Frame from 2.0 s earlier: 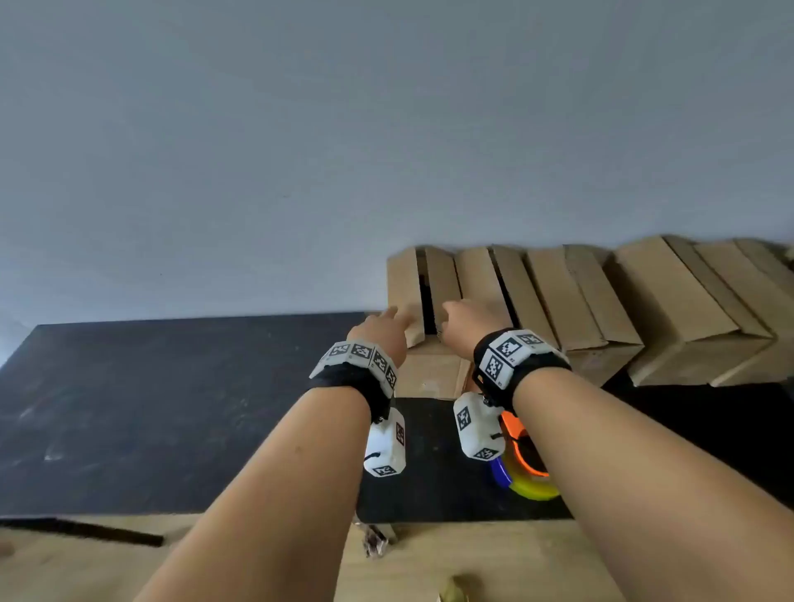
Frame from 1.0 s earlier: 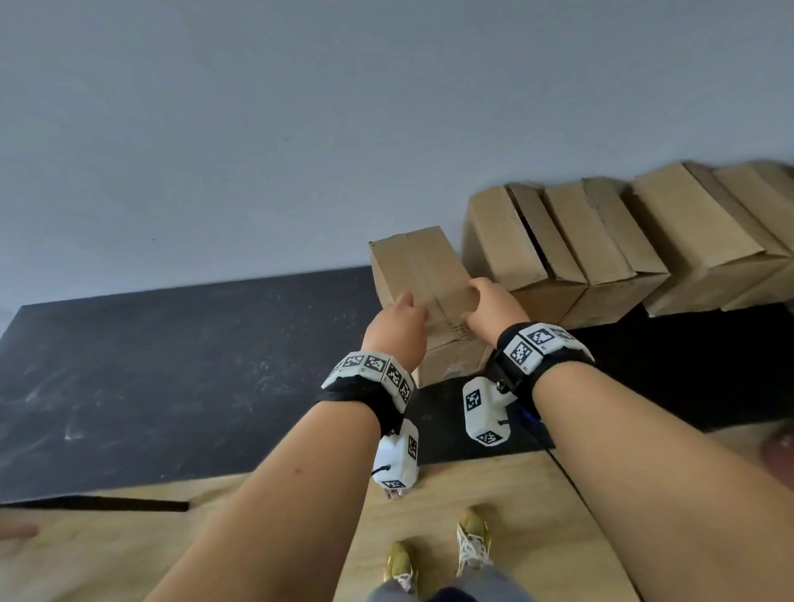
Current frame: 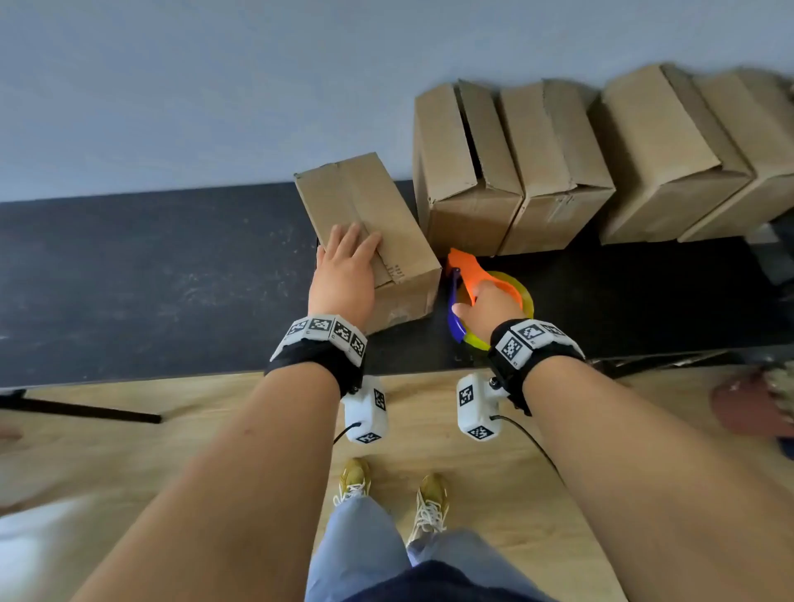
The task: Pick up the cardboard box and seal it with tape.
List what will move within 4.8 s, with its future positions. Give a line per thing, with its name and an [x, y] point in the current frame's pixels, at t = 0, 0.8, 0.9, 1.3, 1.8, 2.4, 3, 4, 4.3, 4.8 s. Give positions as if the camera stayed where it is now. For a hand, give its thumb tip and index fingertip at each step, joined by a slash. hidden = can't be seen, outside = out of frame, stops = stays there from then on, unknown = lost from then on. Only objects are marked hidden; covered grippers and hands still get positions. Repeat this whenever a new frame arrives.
small cardboard box: [368, 242] [375, 255] [377, 257] [383, 273] [381, 272] [375, 284] stops
orange and purple tape dispenser with yellow roll: [488, 295] [489, 308] [494, 310] [501, 266] [425, 226] [338, 198] [338, 205] [349, 193] [359, 206] [356, 217]
left hand: [364, 255]/[375, 233] [377, 267]/[385, 239] [378, 269]/[387, 241] [377, 279]/[401, 257] [353, 254]/[381, 236] [314, 204]/[317, 201] [309, 158]/[325, 187] [315, 155]/[311, 156] [298, 132]/[297, 147] [308, 161]/[306, 177]
right hand: [457, 305]/[463, 265] [493, 281]/[495, 308] [501, 274]/[499, 300] [493, 211]/[519, 236] [420, 168]/[442, 201] [332, 151]/[364, 184] [349, 169]/[373, 197] [351, 153]/[378, 187] [361, 160]/[389, 191] [351, 179]/[386, 205]

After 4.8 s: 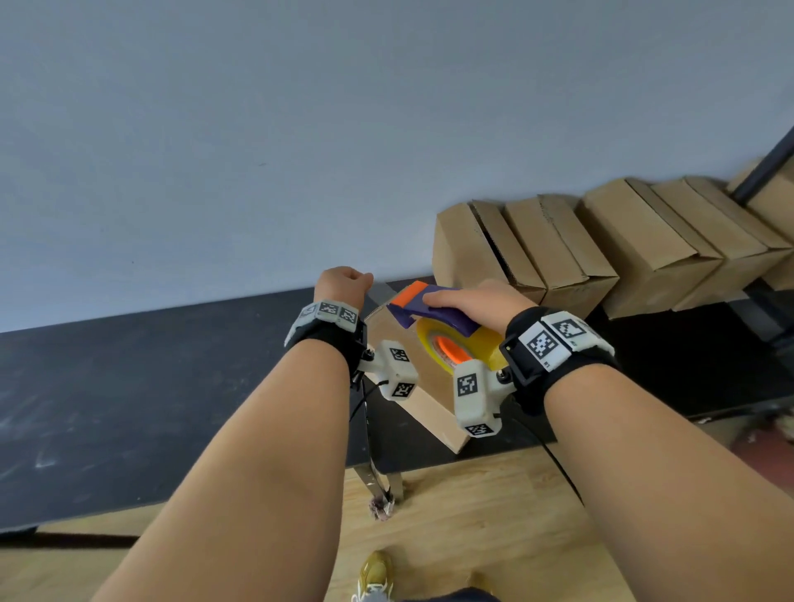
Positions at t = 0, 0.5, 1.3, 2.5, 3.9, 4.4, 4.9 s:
orange and purple tape dispenser with yellow roll: [447, 329] [439, 325] [433, 327] [487, 365] [567, 420] [551, 419] [589, 438]
left hand: [369, 277]/[369, 289] [374, 290]/[375, 303] [380, 319]/[397, 312] [376, 339]/[388, 298] [411, 337]/[403, 313] [459, 364]/[452, 336] [460, 363]/[452, 337]
right hand: [424, 294]/[449, 311] [413, 290]/[439, 306] [403, 295]/[424, 312] [455, 333]/[473, 342] [535, 391]/[552, 407] [535, 405]/[549, 417] [572, 425]/[589, 435]

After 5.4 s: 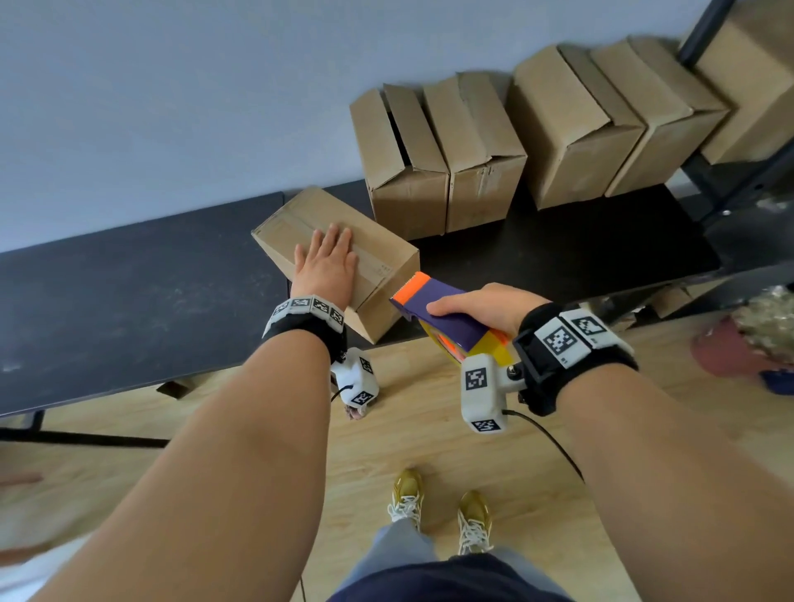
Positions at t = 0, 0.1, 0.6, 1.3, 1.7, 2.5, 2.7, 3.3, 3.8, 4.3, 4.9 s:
orange and purple tape dispenser with yellow roll: [447, 320] [440, 323] [442, 323] [453, 327] [439, 326] [453, 339] [440, 330] [463, 342] [460, 289] [470, 276] [463, 272]
left hand: [351, 249]/[345, 225] [353, 250]/[341, 226] [383, 291]/[366, 242] [378, 288]/[370, 250] [386, 274]/[376, 243] [385, 273]/[381, 245] [386, 275]/[380, 245] [394, 277]/[380, 245] [396, 277]/[381, 249] [393, 273]/[379, 250] [346, 294]/[355, 249]
right hand: [427, 307]/[457, 323] [421, 309]/[449, 325] [419, 309]/[446, 326] [437, 318]/[464, 337] [409, 321]/[442, 336] [435, 325]/[463, 336] [420, 316]/[446, 326] [440, 320]/[462, 338] [437, 276]/[467, 283] [452, 259]/[475, 274] [439, 244]/[462, 269]

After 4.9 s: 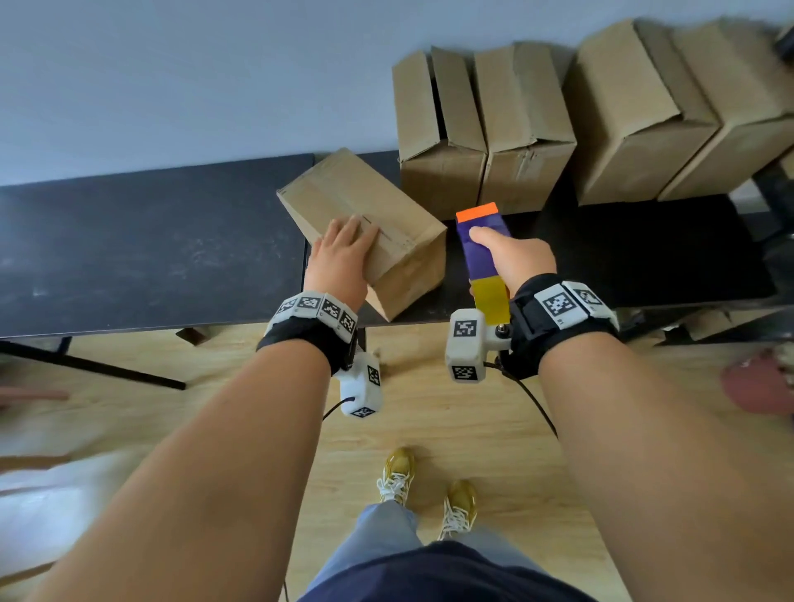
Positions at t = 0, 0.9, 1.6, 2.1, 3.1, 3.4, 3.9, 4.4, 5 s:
small cardboard box: [366, 231] [354, 259] [174, 221] stops
orange and purple tape dispenser with yellow roll: [484, 261] [468, 281] [271, 215] [243, 192] [265, 203] [270, 220] [301, 240] [253, 198] [235, 205]
left hand: [360, 267]/[375, 221] [358, 300]/[392, 238] [196, 245]/[204, 187] [192, 170]/[206, 184] [236, 169]/[238, 175] [240, 194]/[254, 193] [237, 158]/[226, 167] [197, 128]/[197, 144] [225, 137]/[219, 147]
right hand: [463, 228]/[483, 257] [444, 249]/[460, 277] [235, 187]/[277, 219] [220, 163]/[249, 187] [234, 174]/[280, 205] [234, 188]/[283, 218] [268, 217]/[311, 237] [220, 163]/[257, 192] [218, 176]/[237, 206]

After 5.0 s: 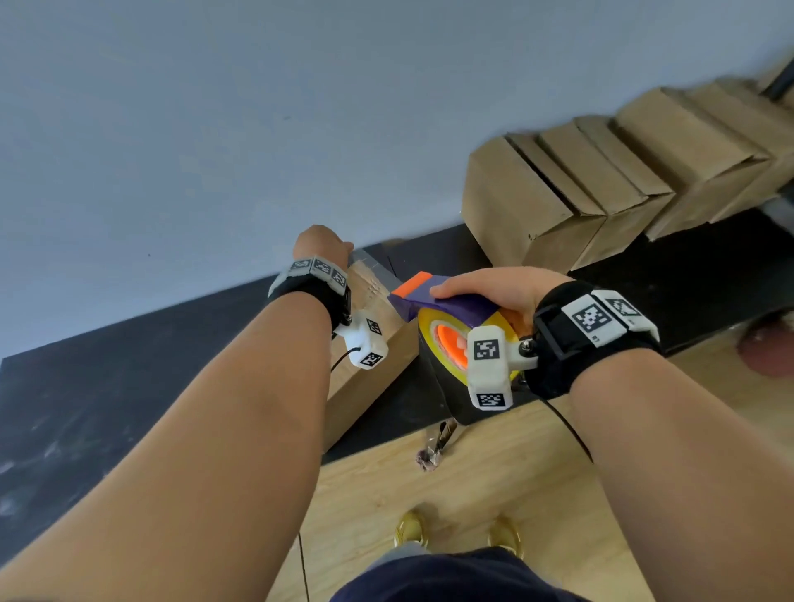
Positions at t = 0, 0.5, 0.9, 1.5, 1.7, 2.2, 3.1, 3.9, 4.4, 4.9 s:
orange and purple tape dispenser with yellow roll: [452, 323] [447, 333] [451, 336] [448, 340] [451, 350] [480, 373] [463, 366] [474, 331] [478, 330] [455, 342]
left hand: [344, 250]/[339, 261] [346, 251]/[345, 270] [346, 257]/[352, 254] [375, 285]/[368, 276] [375, 291]/[369, 278] [377, 291]/[368, 278] [401, 300]/[363, 274] [401, 300]/[362, 274] [400, 300]/[362, 273] [384, 294]/[353, 274]
right hand: [431, 296]/[444, 322] [425, 308]/[440, 329] [431, 311]/[448, 328] [426, 322]/[443, 339] [437, 339]/[456, 351] [470, 358]/[484, 371] [449, 348]/[455, 361] [465, 331]/[475, 335] [454, 360]/[470, 337] [445, 316]/[444, 322]

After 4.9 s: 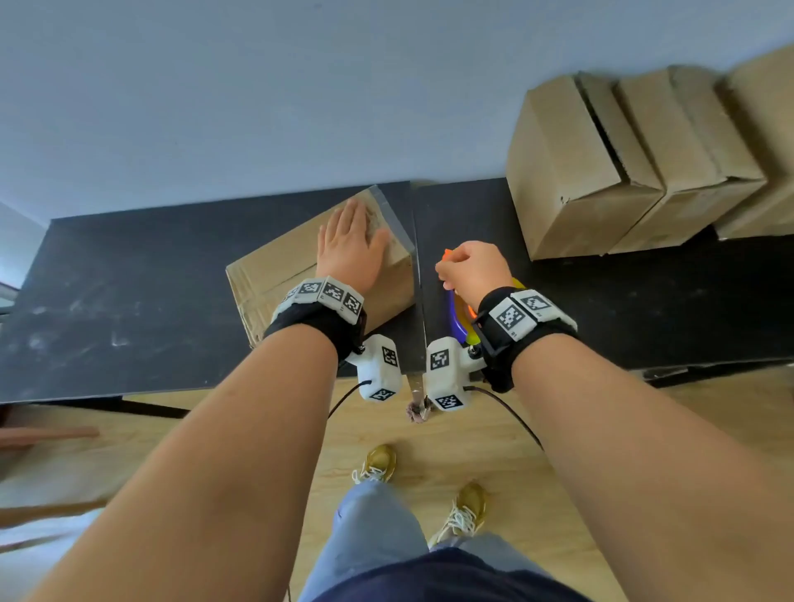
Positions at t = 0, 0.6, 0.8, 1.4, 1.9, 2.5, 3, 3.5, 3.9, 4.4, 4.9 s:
small cardboard box: [321, 271] [317, 225] [326, 223] [338, 210] [345, 214] [342, 214] [337, 214] stops
left hand: [381, 227]/[358, 200] [358, 232]/[396, 205] [360, 232]/[379, 205] [316, 224]/[326, 216] [276, 257]/[301, 232] [290, 254]/[302, 238] [297, 242]/[306, 247] [307, 249]/[299, 254] [309, 251]/[303, 254] [297, 253]/[308, 246] [312, 253]/[304, 254]
right hand: [441, 266]/[440, 271] [439, 235]/[429, 229] [434, 225]/[424, 208] [418, 240]/[398, 227] [405, 246]/[381, 233] [397, 247]/[383, 239] [380, 241]/[377, 251] [373, 245]/[385, 250] [383, 245]/[389, 251] [386, 251]/[385, 252] [339, 249]/[380, 226]

